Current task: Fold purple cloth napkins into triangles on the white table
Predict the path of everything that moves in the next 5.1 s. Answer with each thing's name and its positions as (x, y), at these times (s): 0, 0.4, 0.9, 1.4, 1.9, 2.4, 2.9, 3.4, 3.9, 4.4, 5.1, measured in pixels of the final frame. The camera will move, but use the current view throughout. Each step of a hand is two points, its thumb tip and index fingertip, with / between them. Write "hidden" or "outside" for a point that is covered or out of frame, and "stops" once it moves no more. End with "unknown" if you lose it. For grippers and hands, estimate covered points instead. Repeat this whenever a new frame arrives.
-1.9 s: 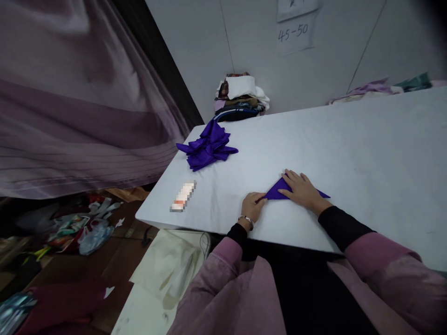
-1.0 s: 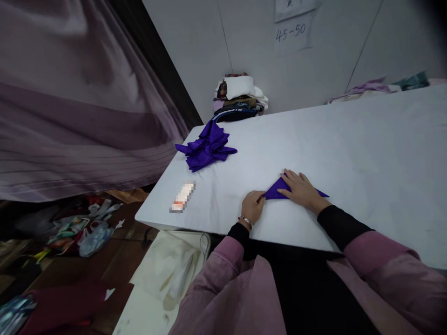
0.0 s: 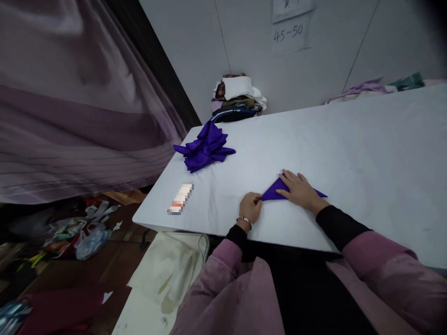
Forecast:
left hand: (259, 201)/(263, 197) (263, 199)/(266, 197) (259, 200)/(264, 199) (253, 200)/(260, 197) (292, 183)/(284, 170) (285, 188)/(273, 175) (286, 183)/(273, 169) (293, 185)/(282, 171) (297, 188)/(283, 173) (297, 186)/(282, 172) (294, 186)/(282, 172)
right hand: (278, 190)/(278, 174) (278, 191)/(278, 174) (278, 190)/(278, 173) (277, 191)/(277, 174) (280, 190)/(275, 174) (279, 189)/(277, 174) (278, 189)/(276, 175) (282, 189)/(278, 173) (294, 198)/(297, 176) (322, 197)/(331, 176) (288, 191)/(291, 175)

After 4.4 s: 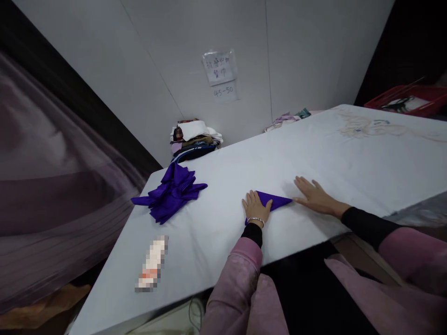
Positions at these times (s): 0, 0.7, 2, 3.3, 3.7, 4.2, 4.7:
left hand: (271, 199)/(255, 191) (269, 201)/(255, 191) (270, 207)/(257, 197) (251, 207)/(244, 200) stops
right hand: (292, 202)/(290, 183) (266, 207)/(263, 191) (267, 209)/(262, 193) (249, 198)/(245, 191) (254, 205)/(251, 192) (279, 191)/(273, 184) (277, 190)/(276, 192)

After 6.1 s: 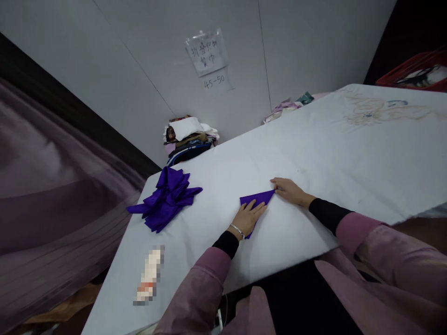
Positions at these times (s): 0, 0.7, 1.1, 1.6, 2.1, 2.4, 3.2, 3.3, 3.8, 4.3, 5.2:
left hand: (253, 217)/(266, 207) (253, 217)/(267, 207) (254, 217)/(267, 207) (254, 217)/(267, 207) (254, 217)/(267, 207) (254, 218)/(267, 208) (258, 217)/(268, 210) (258, 218)/(268, 209) (254, 219)/(265, 208) (247, 239)/(256, 227) (252, 234)/(246, 227)
right hand: (277, 191)/(275, 192) (278, 191)/(275, 191) (277, 191)/(275, 192) (277, 190)/(274, 191) (274, 191)/(275, 191) (277, 191)/(276, 192) (242, 202)/(241, 192) (245, 200)/(244, 190) (254, 196)/(252, 184) (255, 196)/(253, 184) (258, 227)/(249, 222)

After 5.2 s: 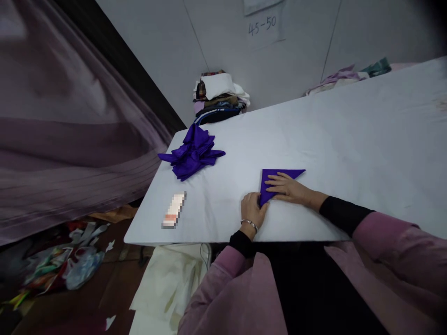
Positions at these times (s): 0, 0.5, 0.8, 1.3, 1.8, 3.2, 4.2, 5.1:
left hand: (266, 203)/(261, 195) (265, 202)/(263, 197) (266, 201)/(264, 197) (265, 201)/(264, 196) (263, 203)/(262, 199) (263, 203)/(263, 202) (261, 207)/(265, 207) (291, 199)/(275, 181)
right hand: (274, 198)/(265, 192) (270, 198)/(261, 193) (270, 197)/(263, 196) (269, 197)/(262, 196) (269, 197)/(263, 196) (268, 199)/(264, 199) (270, 198)/(268, 202) (283, 196)/(273, 183)

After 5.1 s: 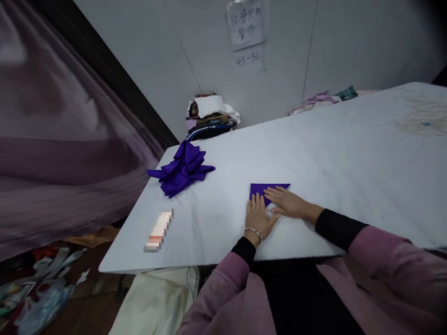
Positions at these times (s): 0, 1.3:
left hand: (278, 214)/(263, 196) (264, 198)/(262, 197)
right hand: (271, 212)/(262, 198) (287, 191)/(280, 185)

